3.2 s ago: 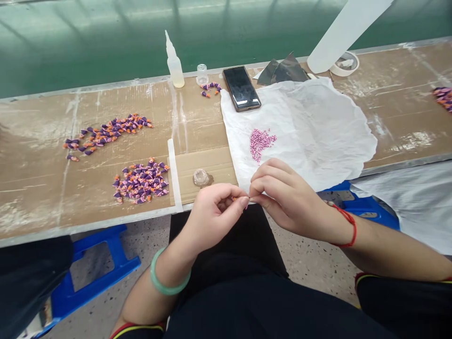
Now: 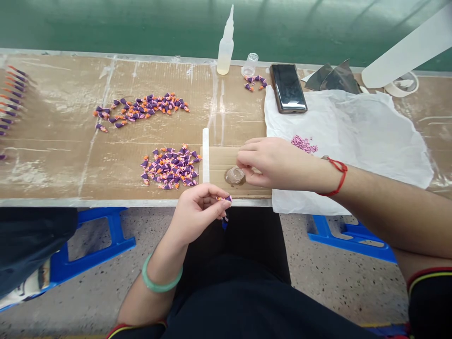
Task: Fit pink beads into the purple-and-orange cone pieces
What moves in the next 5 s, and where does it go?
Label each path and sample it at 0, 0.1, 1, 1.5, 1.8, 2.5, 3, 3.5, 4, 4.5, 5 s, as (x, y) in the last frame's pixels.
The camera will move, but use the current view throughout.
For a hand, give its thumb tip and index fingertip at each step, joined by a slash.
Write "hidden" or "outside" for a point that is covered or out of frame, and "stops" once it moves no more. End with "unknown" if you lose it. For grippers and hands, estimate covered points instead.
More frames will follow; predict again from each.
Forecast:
purple-and-orange cone piece: (225, 199) (224, 198) (252, 211) (257, 212) (258, 214) (259, 207) (159, 150) hidden hidden hidden hidden
purple-and-orange cone piece: hidden hidden hidden hidden hidden hidden hidden hidden hidden (245, 183) (255, 198)
left hand: (234, 205)/(229, 201) (235, 204)/(228, 200) (264, 220)/(248, 213) (269, 222)/(254, 217) (271, 223)/(257, 219) (272, 215)/(258, 206) (183, 145)/(182, 138) (168, 112)/(166, 114) (177, 110)/(172, 110) (251, 189)/(238, 184) (266, 204)/(252, 200)
right hand: (246, 168)/(253, 173) (246, 169)/(254, 174) (260, 208)/(271, 220) (266, 209)/(276, 225) (269, 210)/(284, 230) (291, 183)/(282, 187) (304, 168)/(292, 175) (316, 167)/(300, 174) (335, 166)/(317, 171) (308, 174)/(304, 178) (297, 171)/(296, 178)

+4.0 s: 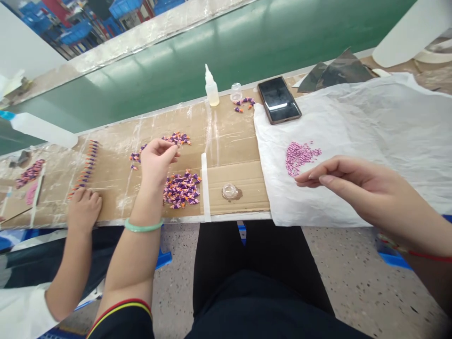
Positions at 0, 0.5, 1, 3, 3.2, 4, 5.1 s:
purple-and-orange cone piece: hidden (214, 202) (237, 213) hidden hidden hidden hidden
left hand: (175, 147)/(172, 148) (217, 207)/(211, 203) (247, 219)/(236, 215) unknown
right hand: (314, 175)/(304, 181) (308, 182)/(304, 187) (296, 180)/(298, 187) (269, 254)/(281, 259) (281, 262)/(283, 264) (272, 242)/(276, 251) (318, 217)/(325, 226)

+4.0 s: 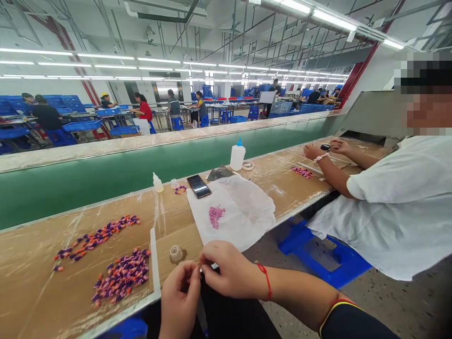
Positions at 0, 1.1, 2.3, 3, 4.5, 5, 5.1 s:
purple-and-orange cone piece: hidden hidden (176, 277) (175, 279) (195, 319) stops
left hand: (198, 266)/(202, 274) (180, 266)/(179, 274) (181, 273)/(181, 278) (181, 277)/(179, 280) (200, 328)/(195, 323) (200, 320)/(192, 316) (196, 321)/(186, 315)
right hand: (203, 270)/(205, 274) (206, 234)/(211, 238) (174, 254)/(188, 242) (180, 248)/(188, 244) (205, 313)/(216, 323) (204, 304)/(208, 317) (201, 301)/(201, 314)

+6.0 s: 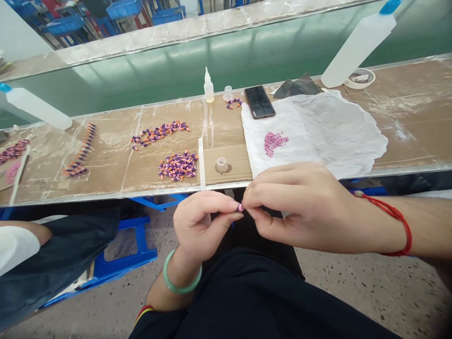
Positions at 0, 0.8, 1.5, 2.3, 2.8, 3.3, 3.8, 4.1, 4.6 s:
purple-and-orange cone piece: (239, 207) (159, 136) hidden hidden hidden hidden hidden hidden hidden
purple-and-orange cone piece: hidden hidden hidden (206, 171) (230, 183) (235, 183) (259, 166) (262, 167) hidden
left hand: (243, 213)/(239, 209) (167, 139)/(166, 139) (174, 131)/(175, 126) (209, 167)/(204, 171) (228, 180)/(229, 185) (234, 180)/(235, 186) (262, 163)/(263, 170) (264, 164)/(264, 173) (265, 169)/(263, 178)
right hand: (254, 201)/(259, 221) (269, 152)/(263, 159) (286, 151)/(282, 155) (277, 155)/(275, 160) (274, 155)/(273, 159) (272, 155)/(272, 160) (270, 157)/(274, 162) (270, 159)/(271, 167) (272, 165)/(274, 172)

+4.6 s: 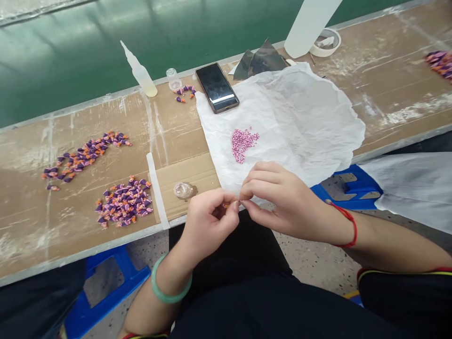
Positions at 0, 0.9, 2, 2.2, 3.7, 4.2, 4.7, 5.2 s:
purple-and-orange cone piece: hidden hidden (171, 216) (173, 216) (153, 232) (153, 237) (154, 239) (167, 255)
tiny pink bead: (239, 202) (234, 210) hidden hidden hidden hidden hidden hidden
left hand: (237, 202)/(236, 215) (228, 209)/(232, 220) (175, 216)/(175, 219) (175, 215)/(177, 218) (156, 239)/(154, 234) (161, 242)/(153, 238) (162, 244)/(154, 241) (164, 251)/(162, 265)
right hand: (244, 197)/(249, 208) (240, 210)/(243, 220) (191, 183)/(194, 184) (184, 186)/(190, 186) (167, 225)/(167, 239) (168, 228)/(175, 244) (167, 227)/(176, 245) (171, 244)/(169, 255)

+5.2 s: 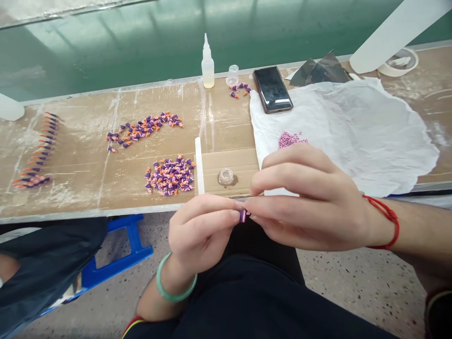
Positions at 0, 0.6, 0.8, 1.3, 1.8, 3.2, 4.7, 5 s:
purple-and-orange cone piece: (243, 216) (258, 230) (257, 227) (157, 159) (170, 120) hidden hidden hidden
purple-and-orange cone piece: hidden hidden hidden hidden hidden (235, 208) (291, 219) (290, 202)
left hand: (235, 214)/(245, 220) (254, 226)/(261, 236) (255, 225)/(263, 234) (172, 154)/(174, 153) (172, 126)/(173, 126) (232, 204)/(236, 208) (302, 203)/(306, 193) (300, 192)/(288, 197)
right hand: (255, 205)/(247, 215) (276, 235)/(270, 241) (268, 228)/(268, 238) (269, 170)/(264, 175) (289, 160)/(282, 165) (295, 165)/(292, 172) (306, 187)/(299, 195) (292, 188)/(288, 194)

